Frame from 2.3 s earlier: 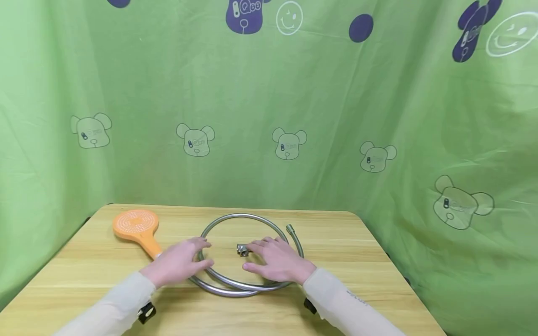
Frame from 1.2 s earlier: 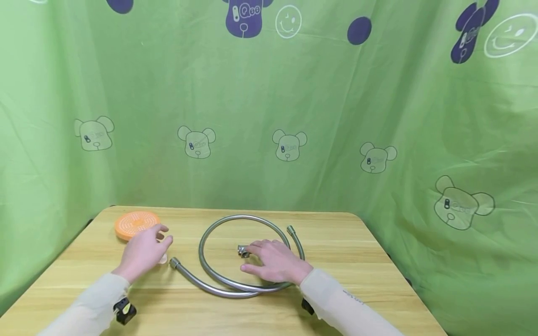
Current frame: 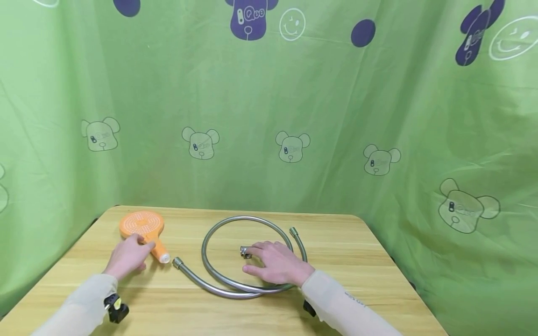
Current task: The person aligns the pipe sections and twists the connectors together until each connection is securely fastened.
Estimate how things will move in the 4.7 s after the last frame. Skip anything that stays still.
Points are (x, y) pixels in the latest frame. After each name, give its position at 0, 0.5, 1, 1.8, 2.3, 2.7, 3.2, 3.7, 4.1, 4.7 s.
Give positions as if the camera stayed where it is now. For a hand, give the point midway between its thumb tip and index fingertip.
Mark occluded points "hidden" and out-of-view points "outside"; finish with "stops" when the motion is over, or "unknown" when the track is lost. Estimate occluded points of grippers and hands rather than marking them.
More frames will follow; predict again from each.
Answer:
left hand: (163, 240) (162, 239) (167, 235) (170, 234) stops
right hand: (258, 256) (257, 260) (253, 260) (235, 260) (222, 259) (209, 265) (199, 268) (200, 268) (205, 275) (203, 276)

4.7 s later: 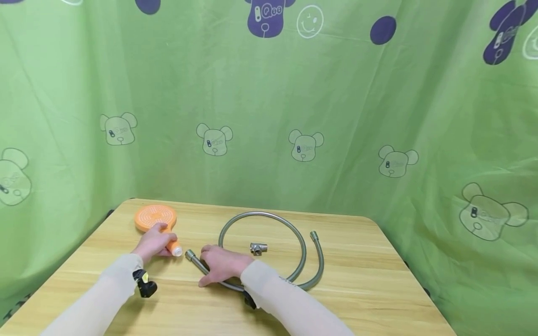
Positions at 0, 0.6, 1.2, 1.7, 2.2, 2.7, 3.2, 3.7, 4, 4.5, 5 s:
orange shower head: (157, 219) (157, 220) (157, 220) (157, 221) (155, 220) (151, 213) (148, 211) (148, 206) (147, 205) (146, 204) (143, 203)
right hand: (214, 272) (215, 272) (217, 270) (218, 269) (213, 267) (213, 265) (213, 266) (212, 264) (209, 261) (205, 254) (203, 251)

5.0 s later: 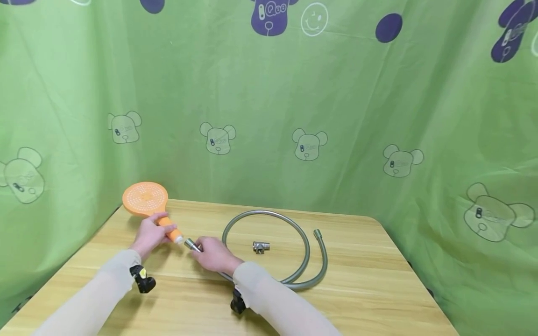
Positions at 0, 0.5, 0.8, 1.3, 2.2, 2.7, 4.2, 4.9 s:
right hand: (207, 249) (205, 248) (206, 247) (206, 247) (206, 243) (207, 241) stops

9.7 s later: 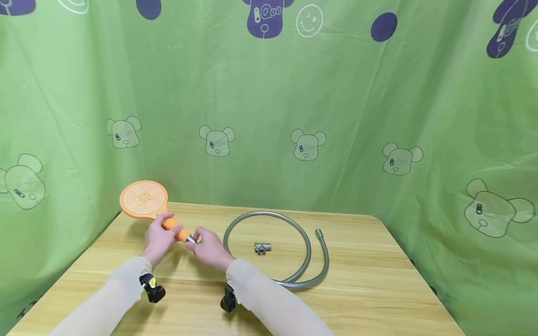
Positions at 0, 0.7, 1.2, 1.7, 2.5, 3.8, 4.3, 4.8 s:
orange shower head: (145, 201) (147, 200) (147, 200) (147, 202) (152, 208) (158, 217) stops
left hand: (193, 219) (193, 219) (193, 220) (191, 221) (194, 226) (195, 232) stops
right hand: (204, 243) (204, 244) (204, 245) (204, 246) (219, 241) (249, 240) (259, 240) (265, 239)

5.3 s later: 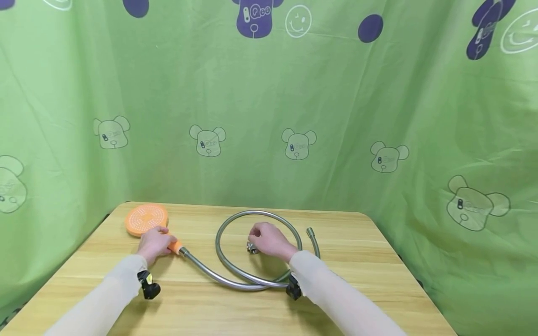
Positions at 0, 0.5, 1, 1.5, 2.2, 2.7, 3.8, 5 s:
left hand: (186, 235) (193, 227) (210, 224) (226, 224) (244, 227) (252, 228) (262, 233) (265, 240)
right hand: (262, 237) (271, 234) (281, 232) (292, 232) (309, 234) (317, 234) (328, 240) (325, 240)

